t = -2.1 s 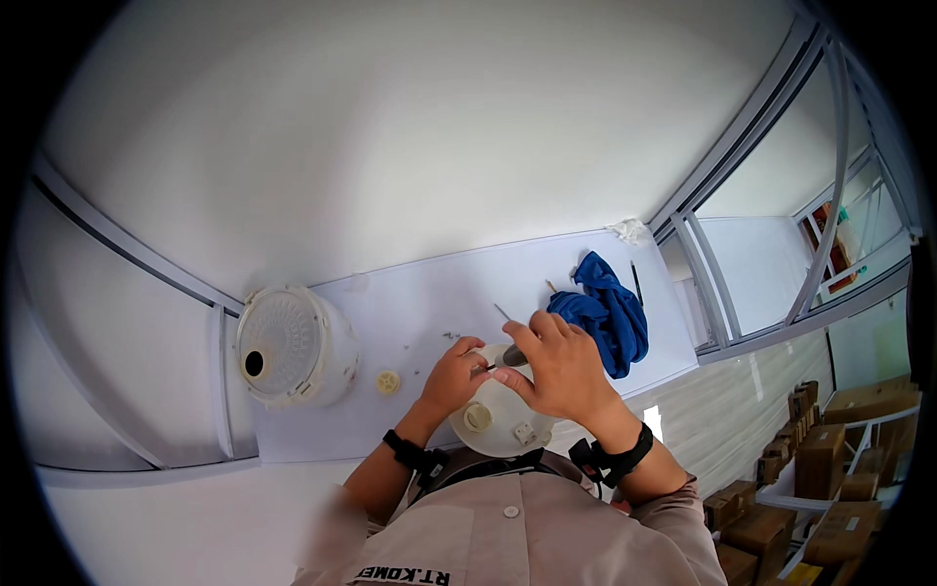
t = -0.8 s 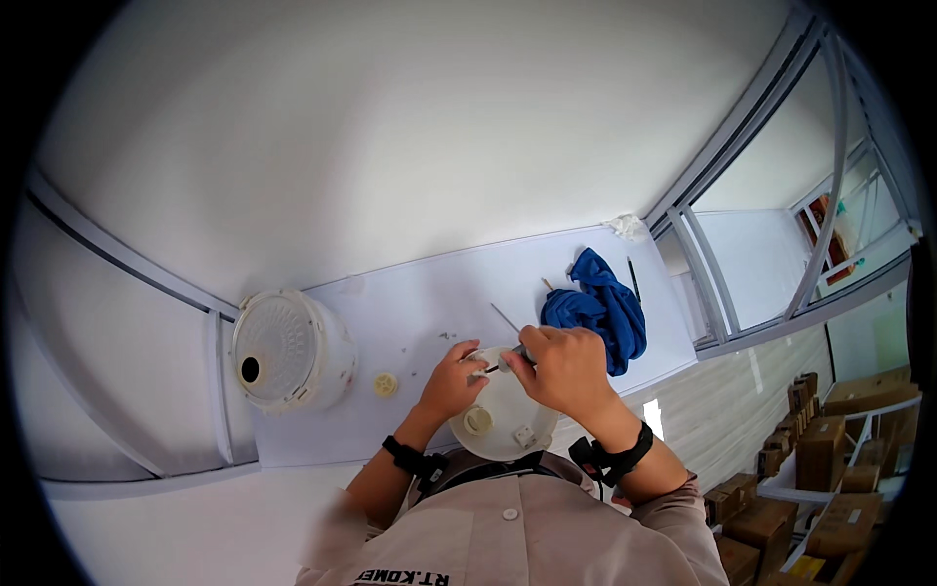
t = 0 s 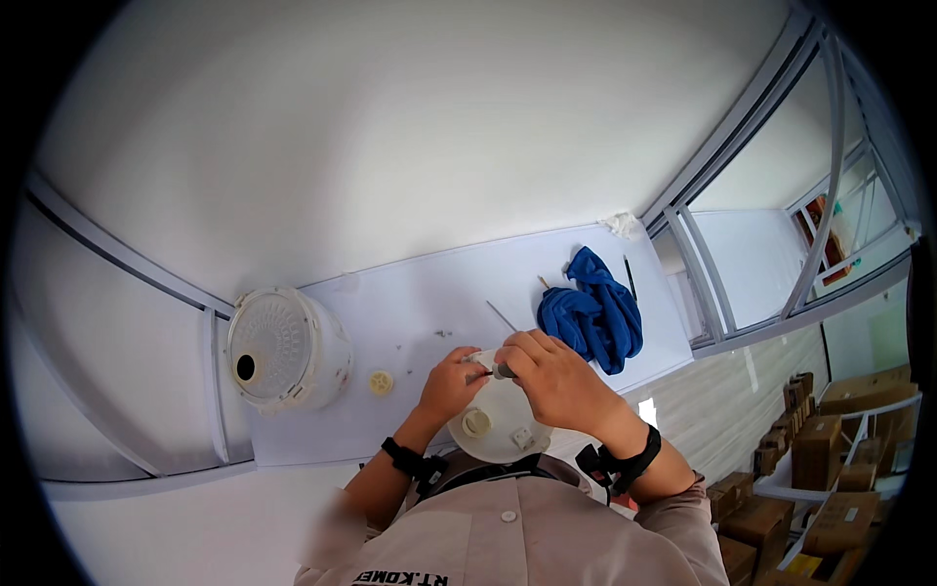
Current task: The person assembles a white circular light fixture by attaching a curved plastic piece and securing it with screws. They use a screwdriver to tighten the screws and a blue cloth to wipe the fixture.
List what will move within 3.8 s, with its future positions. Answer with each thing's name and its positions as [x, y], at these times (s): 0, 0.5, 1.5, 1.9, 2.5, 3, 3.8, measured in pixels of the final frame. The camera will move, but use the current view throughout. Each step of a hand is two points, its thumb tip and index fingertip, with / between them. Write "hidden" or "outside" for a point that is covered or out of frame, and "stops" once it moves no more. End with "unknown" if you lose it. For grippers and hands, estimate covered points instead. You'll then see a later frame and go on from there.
grey-handled screwdriver with black shaft: [504, 371] [510, 373] [522, 378] [525, 372] [520, 377] [539, 372] [540, 375]
left hand: [483, 379]/[484, 372] [485, 379]/[486, 370] [473, 387]/[479, 374] [475, 388]/[478, 375] [478, 388]/[482, 370] [464, 379]/[465, 365] [406, 369]/[404, 366]
right hand: [503, 387]/[506, 353] [501, 392]/[490, 360] [541, 393]/[536, 376] [541, 383]/[543, 365] [531, 391]/[533, 367] [554, 376]/[565, 355] [557, 380]/[568, 357]

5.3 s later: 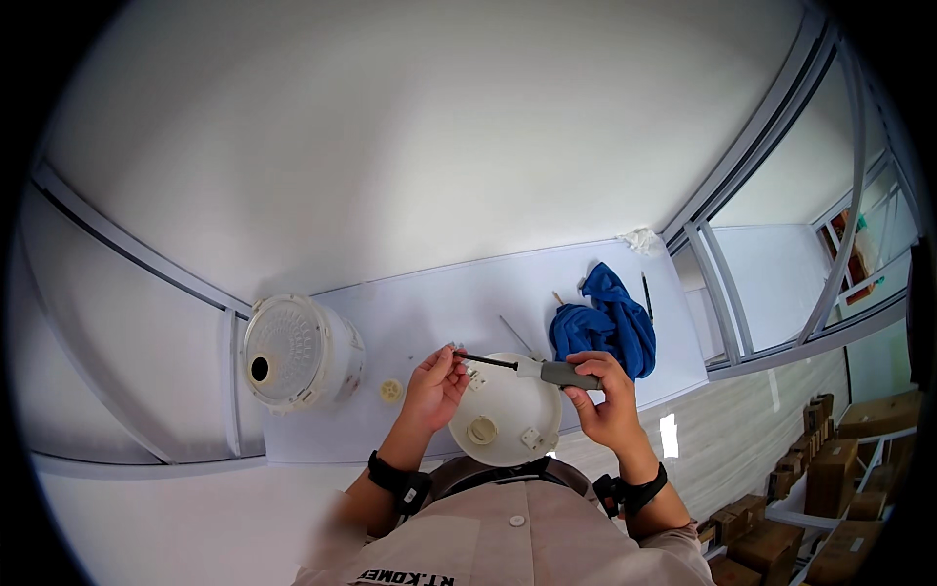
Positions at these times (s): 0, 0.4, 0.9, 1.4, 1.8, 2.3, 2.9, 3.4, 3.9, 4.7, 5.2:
grey-handled screwdriver with black shaft: [537, 371] [535, 376] [538, 391] [533, 399] [519, 398] [504, 396] [475, 396] [477, 402] [491, 405] [525, 394] [524, 396]
small metal screw: [454, 353] [458, 359] [470, 376] [473, 394] hidden hidden hidden hidden hidden hidden hidden
left hand: [444, 349]/[451, 349] [446, 352]/[454, 353] [470, 382]/[467, 377] [472, 397]/[470, 391] [475, 406]/[473, 386] [477, 410]/[476, 387] [478, 409]/[479, 381] [479, 405]/[477, 376] [478, 407]/[478, 379] [492, 406]/[494, 379] [487, 404]/[491, 382]
right hand: [564, 389]/[578, 370] [562, 400]/[569, 381] [563, 405]/[566, 387] [557, 409]/[561, 392] [537, 408]/[542, 392] [514, 408]/[519, 387] [470, 409]/[473, 388] [494, 420]/[480, 388] [497, 420]/[503, 390] [543, 400]/[553, 367] [545, 406]/[553, 377]

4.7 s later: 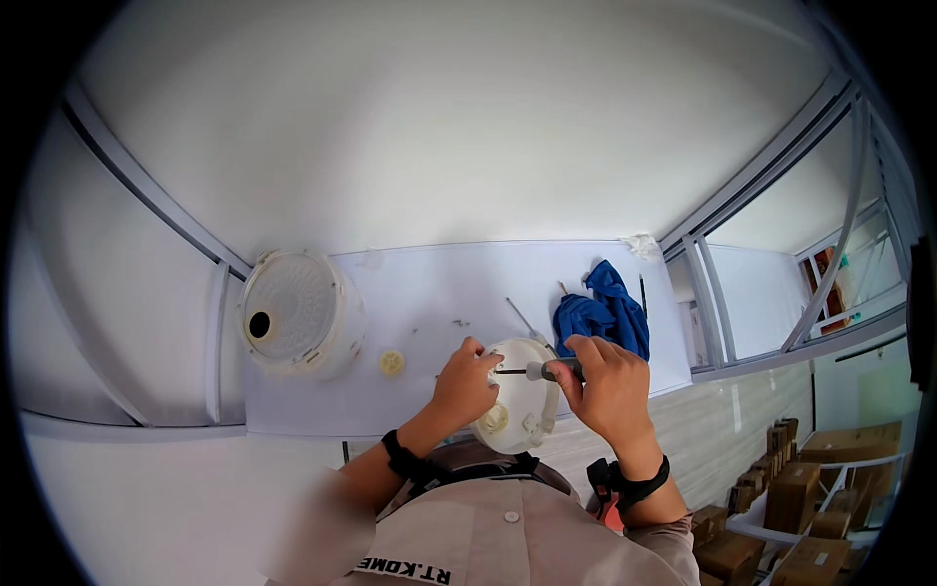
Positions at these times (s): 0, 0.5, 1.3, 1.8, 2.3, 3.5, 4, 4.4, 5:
grey-handled screwdriver with black shaft: [542, 371] [543, 372] [543, 378] [545, 377] [552, 376] [553, 384] [577, 373] [583, 379] [586, 379]
left hand: [493, 386]/[498, 359] [490, 384]/[495, 362] [483, 378]/[491, 367] [482, 377]/[491, 366] [485, 376]/[494, 365] [480, 380]/[484, 364] [465, 363]/[463, 349] [417, 331]/[416, 325] [411, 335]/[406, 329]
right hand: [559, 378]/[572, 346] [562, 383]/[574, 355] [560, 394]/[568, 358] [560, 396]/[572, 363] [566, 384]/[580, 356] [565, 388]/[584, 378] [594, 372]/[608, 366] [607, 382]/[617, 373] [610, 384]/[621, 374]

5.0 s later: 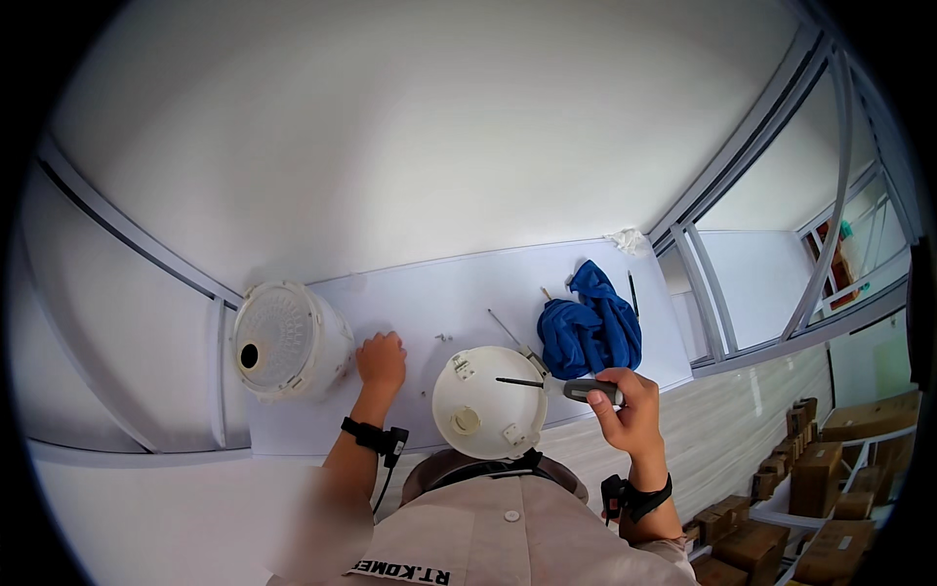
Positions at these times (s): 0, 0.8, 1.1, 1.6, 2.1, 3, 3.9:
grey-handled screwdriver with black shaft: [564, 388] [559, 375] [560, 378] [556, 381] [548, 381] [507, 366] [483, 352]
left hand: [401, 353]/[397, 347] [467, 363]/[472, 359] [462, 365]/[472, 359] [462, 367]/[471, 365] [466, 366]/[472, 362] [465, 406]/[469, 367] [463, 408]/[468, 366]
right hand: [589, 392]/[601, 380] [599, 383]/[604, 372] [603, 384]/[606, 372] [596, 393]/[599, 378] [579, 388]/[582, 374] [516, 365]/[533, 352] [469, 355]/[488, 339]

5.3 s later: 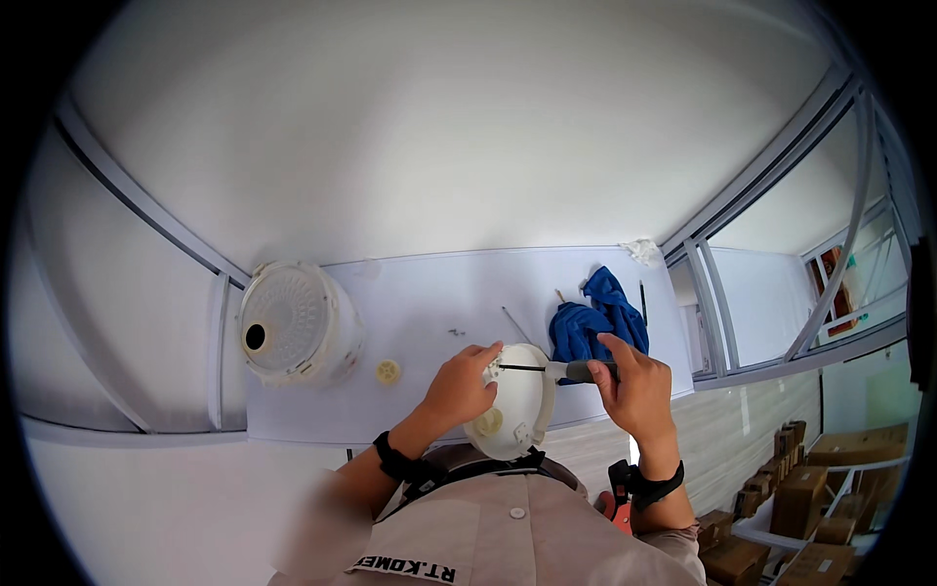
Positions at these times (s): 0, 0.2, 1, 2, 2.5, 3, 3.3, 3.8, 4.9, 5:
grey-handled screwdriver with black shaft: [561, 371] [562, 375] [570, 374] [578, 384] [583, 386] [580, 395] [577, 394] [572, 397] [600, 376] [600, 376]
white round plastic cover: [511, 401] [512, 401] [517, 401] [521, 400] [525, 400] [524, 404] [525, 406] [522, 406] [508, 365] [509, 365]
left hand: [492, 384]/[498, 344] [491, 383]/[499, 344] [495, 388]/[506, 347] [497, 390]/[510, 347] [501, 392]/[512, 350] [499, 398]/[511, 353] [500, 399]/[513, 356] [498, 398]/[509, 355] [453, 344]/[450, 325] [450, 343]/[446, 324]
right hand: [602, 377]/[605, 339] [591, 385]/[604, 343] [599, 388]/[614, 357] [606, 406]/[619, 372] [613, 405]/[626, 377] [608, 414]/[623, 386] [609, 406]/[619, 387] [597, 413]/[605, 397] [621, 403]/[633, 381] [621, 403]/[632, 381]

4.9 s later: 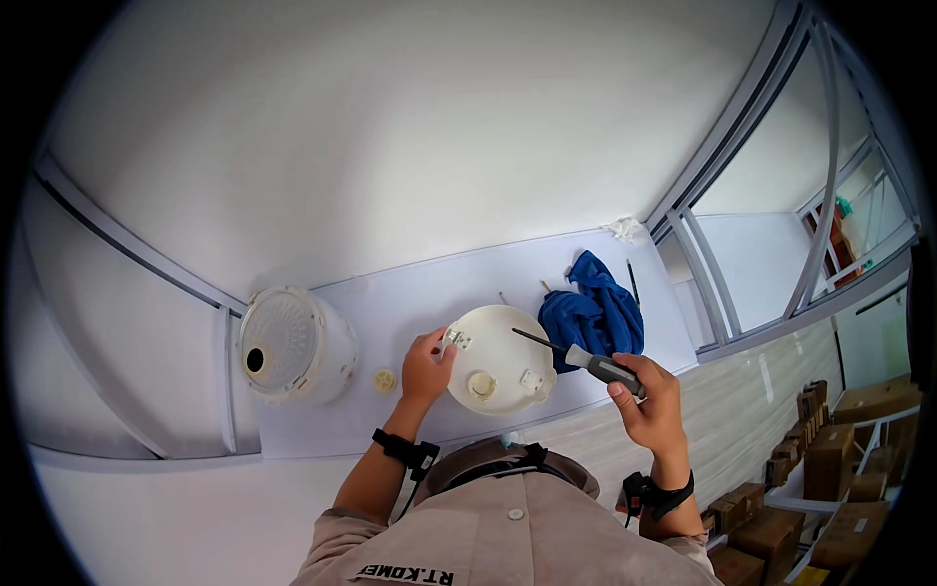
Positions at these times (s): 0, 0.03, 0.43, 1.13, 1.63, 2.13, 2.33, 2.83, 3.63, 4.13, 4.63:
grey-handled screwdriver with black shaft: [583, 359] [583, 359] [591, 335] [577, 347] [552, 385] [559, 384] [556, 384] [559, 385] [585, 384] [575, 371] [562, 366]
small metal screw: hidden hidden hidden [443, 381] [465, 370] [468, 375] [466, 375] [471, 375] hidden hidden hidden
left hand: [446, 347]/[441, 329] [442, 347]/[436, 328] [418, 383]/[414, 370] [443, 382]/[439, 380] [470, 385]/[468, 378] [457, 380]/[462, 369] [458, 381]/[464, 373] [466, 378]/[472, 374] [524, 404]/[529, 373] [525, 417]/[527, 374] [522, 418]/[526, 373]
right hand: [608, 383]/[618, 359] [607, 383]/[617, 360] [616, 364]/[623, 336] [604, 370]/[595, 355] [590, 402]/[582, 381] [598, 397]/[589, 379] [595, 396]/[587, 377] [594, 401]/[590, 377] [603, 394]/[614, 380] [582, 374]/[598, 362] [557, 370]/[576, 359]

